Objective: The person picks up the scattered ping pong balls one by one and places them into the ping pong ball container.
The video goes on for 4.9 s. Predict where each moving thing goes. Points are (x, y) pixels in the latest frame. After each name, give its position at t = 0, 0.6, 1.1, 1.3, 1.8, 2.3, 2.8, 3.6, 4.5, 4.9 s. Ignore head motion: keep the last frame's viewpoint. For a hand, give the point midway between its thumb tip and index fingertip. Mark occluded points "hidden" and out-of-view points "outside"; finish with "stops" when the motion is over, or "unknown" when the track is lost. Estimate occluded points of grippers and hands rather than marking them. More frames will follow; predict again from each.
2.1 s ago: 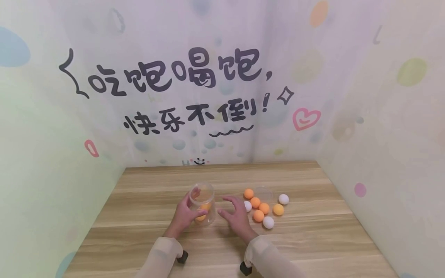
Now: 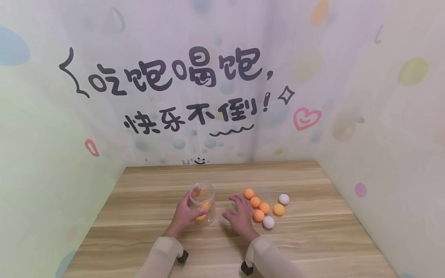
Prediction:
white ping pong ball: hidden hidden (235, 209) (235, 209) (235, 209) (233, 209) (231, 207) (225, 203) (221, 199) (219, 196)
right hand: (225, 205) (226, 206) (227, 208) (229, 208) (232, 208) (230, 206) (226, 204) (220, 201) (217, 197) (216, 194)

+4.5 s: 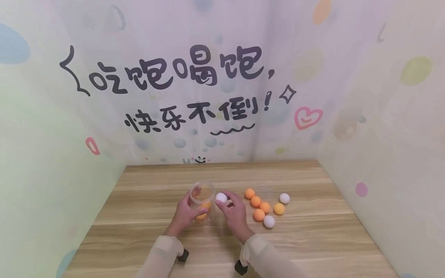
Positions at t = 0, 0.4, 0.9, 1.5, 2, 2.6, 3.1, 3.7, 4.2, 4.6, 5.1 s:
white ping pong ball: (221, 198) (219, 195) (215, 191) (210, 188) (210, 189) (209, 190) (206, 196) (211, 210) stops
right hand: (218, 196) (216, 193) (213, 190) (208, 186) (207, 188) (207, 189) (208, 192) (209, 194) (215, 196) (217, 198) (224, 200)

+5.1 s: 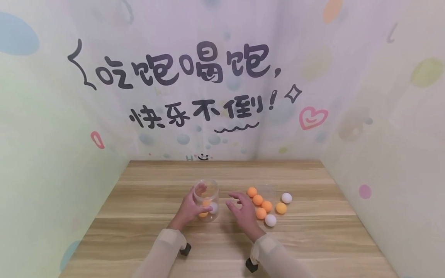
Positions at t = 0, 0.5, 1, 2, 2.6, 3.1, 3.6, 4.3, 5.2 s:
orange ping pong ball: (261, 213) (261, 213) (261, 213) hidden hidden hidden (245, 213) (242, 213) (239, 212)
right hand: (227, 198) (227, 200) (233, 202) (236, 206) (237, 205) (237, 207) (239, 210) (238, 211) (234, 210)

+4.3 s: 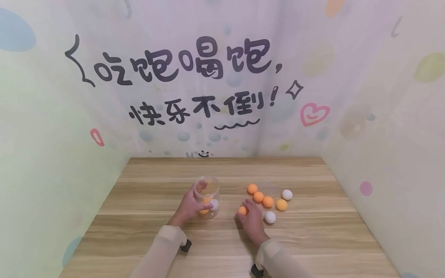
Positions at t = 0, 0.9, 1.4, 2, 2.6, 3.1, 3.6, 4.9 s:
orange ping pong ball: (243, 211) (240, 210) (239, 209) (237, 206) (235, 203) (232, 201) (229, 198) (222, 190)
right hand: (239, 208) (235, 207) (234, 206) (231, 203) (229, 200) (226, 198) (225, 196) (220, 189)

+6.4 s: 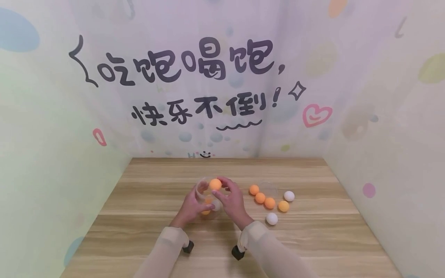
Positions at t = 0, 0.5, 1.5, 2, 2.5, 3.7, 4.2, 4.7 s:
orange ping pong ball: (216, 185) (215, 185) (214, 186) (205, 199) stops
right hand: (214, 184) (214, 184) (215, 187) (216, 188) (217, 191) (222, 199) (223, 201) (225, 204)

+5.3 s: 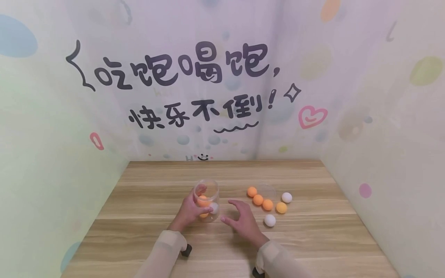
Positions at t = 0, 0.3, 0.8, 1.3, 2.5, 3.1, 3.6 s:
right hand: (225, 209) (226, 208) (227, 207) (230, 206) (245, 207) (244, 209) (244, 212)

